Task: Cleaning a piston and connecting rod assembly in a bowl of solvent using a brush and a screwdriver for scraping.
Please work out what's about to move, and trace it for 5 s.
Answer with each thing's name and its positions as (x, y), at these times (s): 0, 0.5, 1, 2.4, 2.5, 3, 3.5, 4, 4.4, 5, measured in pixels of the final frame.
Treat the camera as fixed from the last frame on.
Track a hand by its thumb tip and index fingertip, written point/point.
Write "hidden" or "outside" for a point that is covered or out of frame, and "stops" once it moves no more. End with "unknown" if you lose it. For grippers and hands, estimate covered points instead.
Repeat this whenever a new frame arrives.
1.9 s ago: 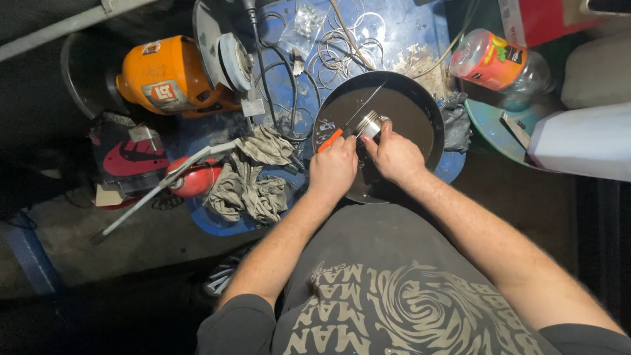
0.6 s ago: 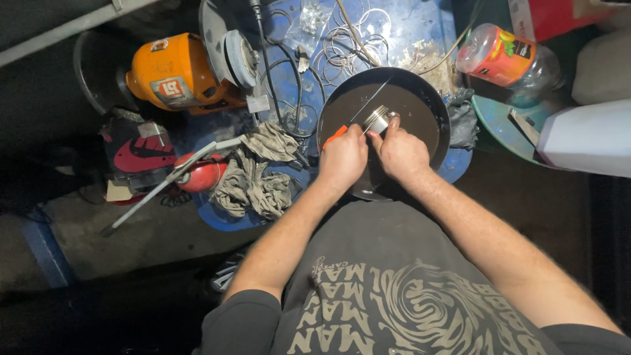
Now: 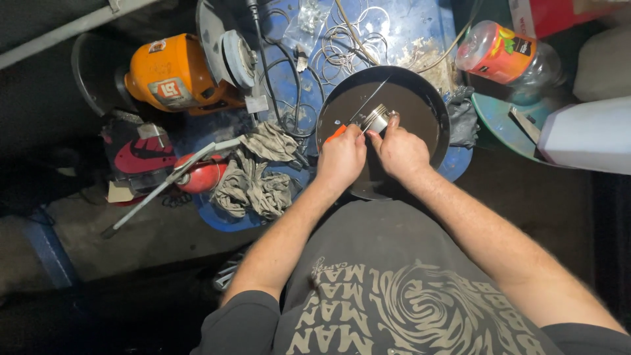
metal piston with connecting rod: (378, 120) (378, 120) (377, 119) (371, 139) stops
thin blue-handled scraping tool: (364, 131) (365, 129) hidden (356, 147) (356, 147) (358, 148) (358, 145) (360, 143) (363, 140) (356, 143)
left hand: (360, 139)/(358, 140) (361, 136)/(359, 137) (367, 137)/(363, 135) (351, 155)/(348, 152) (352, 156)/(347, 154) (357, 151)/(350, 151) (354, 147)/(350, 147) (350, 140)/(351, 142) stops
right hand: (371, 132)/(397, 117) (370, 133)/(397, 116) (371, 137)/(395, 116) (364, 151)/(393, 139) (363, 151)/(392, 139) (360, 154)/(393, 137) (362, 150)/(395, 133) (360, 148)/(394, 134) stops

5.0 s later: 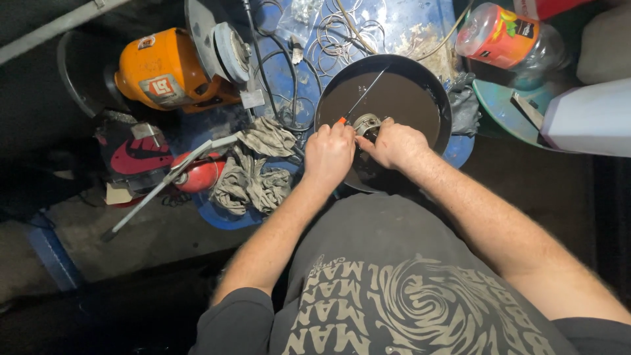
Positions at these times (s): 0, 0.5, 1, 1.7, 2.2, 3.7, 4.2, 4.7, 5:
metal piston with connecting rod: (369, 128) (369, 129) (370, 128) (369, 130) (394, 120) (380, 140) (379, 143) stops
thin blue-handled scraping tool: (355, 136) (358, 136) (367, 130) (357, 118) hidden (356, 144) (364, 153) stops
left hand: (351, 135)/(346, 135) (353, 137)/(348, 133) (354, 130)/(354, 131) (354, 121)/(350, 125) (362, 143)/(362, 144) (354, 154)/(350, 141) (358, 163)/(356, 161) stops
right hand: (357, 137)/(393, 125) (360, 140)/(392, 124) (365, 141)/(392, 125) (359, 142)/(392, 125) (383, 128)/(421, 116) (377, 156)/(400, 139) (375, 158)/(399, 132) (373, 158)/(400, 132) (370, 161)/(399, 134)

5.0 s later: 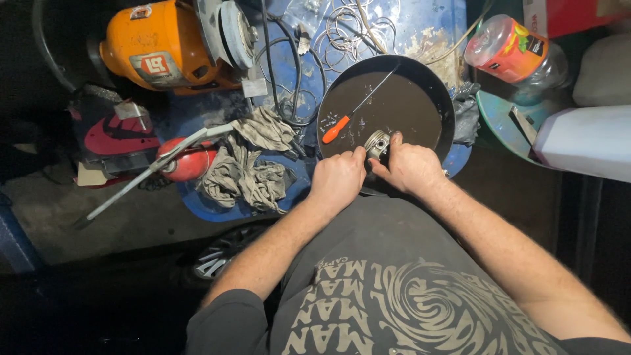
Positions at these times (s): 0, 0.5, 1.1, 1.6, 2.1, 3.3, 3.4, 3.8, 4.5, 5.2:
left hand: (359, 163)/(357, 159) (358, 159)/(360, 154) (354, 163)/(349, 162) (355, 164)/(356, 161) (359, 159)/(359, 157) (359, 159)/(353, 163) (359, 160)/(354, 162) (359, 155)/(354, 155) (365, 149)/(363, 150) (350, 145)/(357, 141)

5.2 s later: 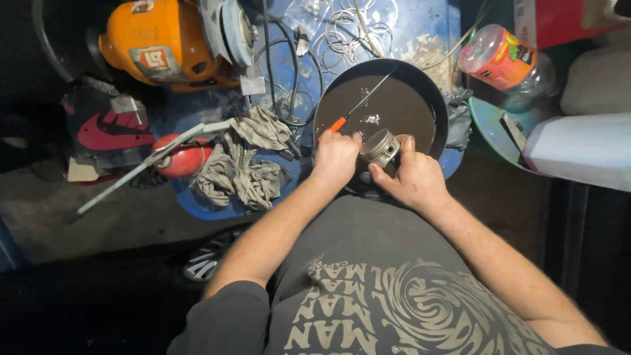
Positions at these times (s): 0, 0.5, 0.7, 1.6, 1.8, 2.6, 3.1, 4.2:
left hand: (346, 146)/(352, 142) (350, 145)/(348, 139) (354, 153)/(351, 147) (356, 155)/(357, 150) (360, 155)/(358, 153) (366, 159)/(367, 145) (365, 158)/(366, 146) (364, 164)/(363, 151)
right hand: (370, 170)/(399, 145) (375, 162)/(402, 136) (370, 158)/(399, 133) (365, 154)/(394, 147) (368, 156)/(394, 152) (373, 156)/(393, 158) (380, 153)/(391, 160) (382, 158)/(389, 159)

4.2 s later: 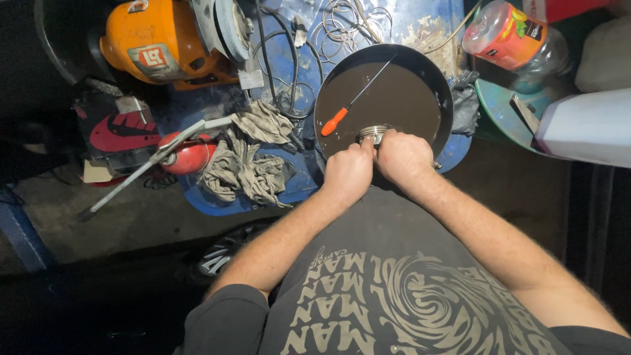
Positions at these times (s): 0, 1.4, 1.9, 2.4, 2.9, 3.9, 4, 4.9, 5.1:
left hand: (367, 153)/(366, 140) (368, 154)/(364, 142) (365, 156)/(364, 146) (368, 156)/(363, 148) (367, 157)/(365, 147) (366, 148)/(362, 150) stops
right hand: (386, 146)/(393, 147) (387, 150)/(393, 148) (385, 149)/(393, 147) (386, 150)/(393, 148) (387, 150)/(392, 149) (385, 149)/(396, 149) (384, 149)/(396, 149) (373, 153)/(381, 133) (375, 148)/(388, 130)

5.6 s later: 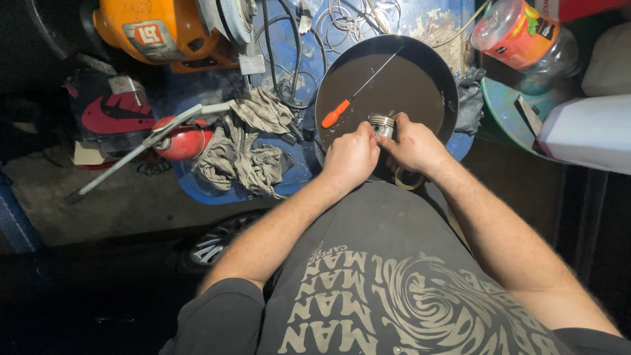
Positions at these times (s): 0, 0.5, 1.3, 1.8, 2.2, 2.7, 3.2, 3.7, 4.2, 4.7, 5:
thin blue-handled scraping tool: (377, 136) (374, 134) (371, 131) (373, 140) (364, 135) (352, 127) (364, 134) (356, 122) (375, 128) (361, 124) (359, 117)
left hand: (371, 141)/(368, 143) (379, 140)/(372, 139) (365, 124)/(363, 127) (366, 126)/(366, 128) (373, 136)/(372, 135) (335, 126)/(340, 129) (359, 136)/(356, 137) (358, 126)/(348, 123) (382, 135)/(369, 127) (371, 132)/(355, 128) (381, 140)/(362, 131)
right hand: (380, 137)/(395, 125) (381, 140)/(395, 124) (383, 141)/(388, 125) (381, 143)/(387, 125) (388, 141)/(393, 122) (394, 140)/(400, 119) (397, 153)/(394, 120) (397, 143)/(391, 116) (391, 150)/(391, 122) (391, 155)/(395, 118) (384, 151)/(395, 141)

